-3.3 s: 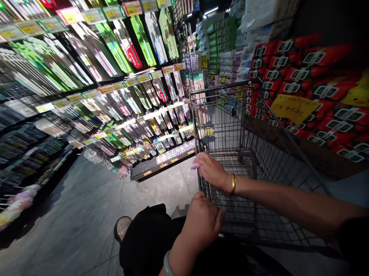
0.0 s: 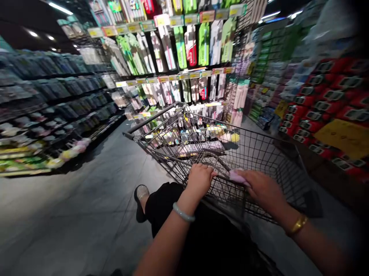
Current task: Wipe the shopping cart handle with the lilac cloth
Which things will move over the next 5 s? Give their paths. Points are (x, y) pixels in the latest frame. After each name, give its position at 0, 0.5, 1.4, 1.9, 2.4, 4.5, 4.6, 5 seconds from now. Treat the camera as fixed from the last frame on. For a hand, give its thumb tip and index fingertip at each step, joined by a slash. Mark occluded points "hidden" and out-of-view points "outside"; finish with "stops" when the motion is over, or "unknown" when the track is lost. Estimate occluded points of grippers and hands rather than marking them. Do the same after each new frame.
gray wire shopping cart: (219, 157) (194, 151) (169, 154) (169, 151) (171, 152) (178, 152) (178, 152) (173, 152)
lilac cloth: (239, 177) (217, 168) (210, 167) (208, 168) (206, 169) (221, 168) (221, 168) (221, 172)
left hand: (217, 173)/(211, 176) (195, 163)/(191, 170) (197, 165)/(191, 169) (198, 171)/(189, 173) (197, 171)/(189, 173) (216, 171)/(206, 174) (216, 172)/(206, 174) (212, 174)/(205, 175)
right hand: (243, 181)/(233, 171) (217, 168)/(214, 164) (201, 162)/(203, 167) (190, 179)/(193, 179) (193, 174)/(192, 172) (219, 173)/(215, 169) unknown

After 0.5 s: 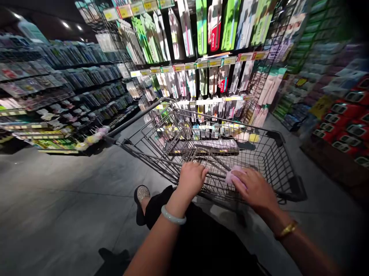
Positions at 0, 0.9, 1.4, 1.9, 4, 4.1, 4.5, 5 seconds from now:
gray wire shopping cart: (208, 153) (179, 154) (179, 150) (181, 152) (189, 152) (189, 152) (184, 152) (183, 150)
lilac cloth: (234, 177) (225, 174) (222, 174) (219, 175) (238, 176) (238, 177) (238, 182) (227, 174)
left hand: (207, 168)/(202, 174) (209, 170)/(202, 173) (210, 177)/(200, 177) (209, 178)/(200, 177) (231, 181)/(219, 181) (232, 182)/(220, 182) (227, 183)/(218, 182) (224, 180)/(221, 182)
right hand: (234, 178)/(230, 172) (215, 167)/(216, 172) (200, 183)/(203, 183) (204, 179)/(203, 176) (236, 183)/(230, 176) unknown

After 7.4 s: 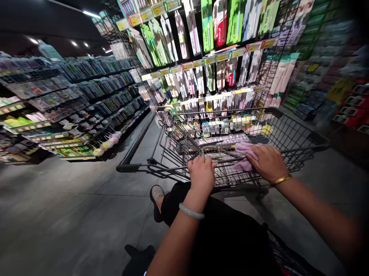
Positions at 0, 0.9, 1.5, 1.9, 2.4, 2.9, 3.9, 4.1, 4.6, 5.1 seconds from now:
gray wire shopping cart: (225, 146) (232, 146) (238, 140) (242, 140) (242, 140) (237, 134) (236, 133) (236, 133) (234, 136) (231, 137)
lilac cloth: (245, 155) (222, 159) (228, 146) (215, 156) (227, 161) (228, 167) (230, 175) (224, 172) (240, 176) (253, 172)
left hand: (215, 163)/(210, 165) (198, 162)/(193, 166) (197, 159)/(197, 158) (199, 161)/(197, 157) (205, 165)/(203, 151) (228, 152)/(218, 155) (201, 139)/(200, 149) (207, 140)/(205, 145) (229, 149)/(222, 149) (228, 147)/(219, 151)
right hand: (245, 156)/(247, 147) (224, 160)/(222, 149) (222, 151)/(223, 145) (219, 158)/(211, 150) (224, 172)/(220, 173) unknown

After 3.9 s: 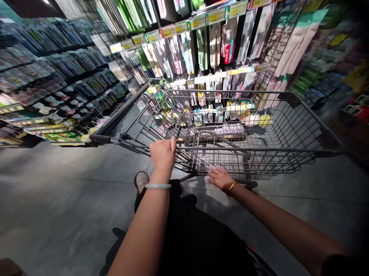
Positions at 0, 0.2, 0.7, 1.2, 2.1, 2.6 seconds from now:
gray wire shopping cart: (216, 130) (216, 130) (213, 134) (208, 136) (205, 137) (202, 135)
lilac cloth: (210, 174) (203, 172) (220, 177) (232, 176) (249, 184) (261, 182)
left hand: (172, 137)/(172, 149) (178, 139)/(178, 144) (205, 152)/(198, 150) (202, 149)/(193, 152) (203, 150)/(194, 153) (211, 157)/(211, 149)
right hand: (207, 178)/(207, 178) (209, 177)/(207, 177) (220, 179)/(219, 179) (231, 180)/(229, 181) (252, 185)/(249, 186) (272, 183)/(264, 180)

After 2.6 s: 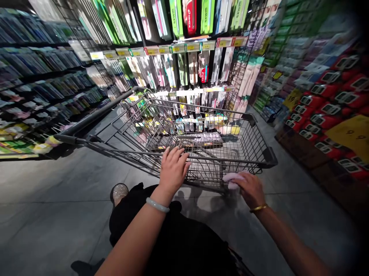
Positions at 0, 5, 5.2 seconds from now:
gray wire shopping cart: (182, 140) (181, 149) (183, 149)
lilac cloth: (232, 180) hidden (186, 190)
left hand: (190, 160)/(189, 153) (172, 181)/(171, 185) (172, 181)/(171, 184)
right hand: (240, 180)/(234, 179) (180, 193)/(179, 193) (186, 193)/(185, 194)

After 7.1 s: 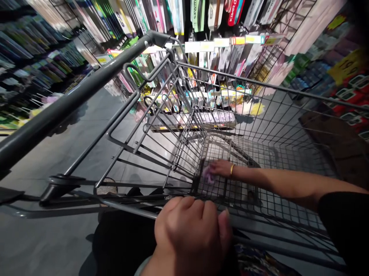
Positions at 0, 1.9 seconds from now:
gray wire shopping cart: (213, 150) (226, 176)
left hand: (220, 208)/(210, 228) (276, 260)/(250, 256)

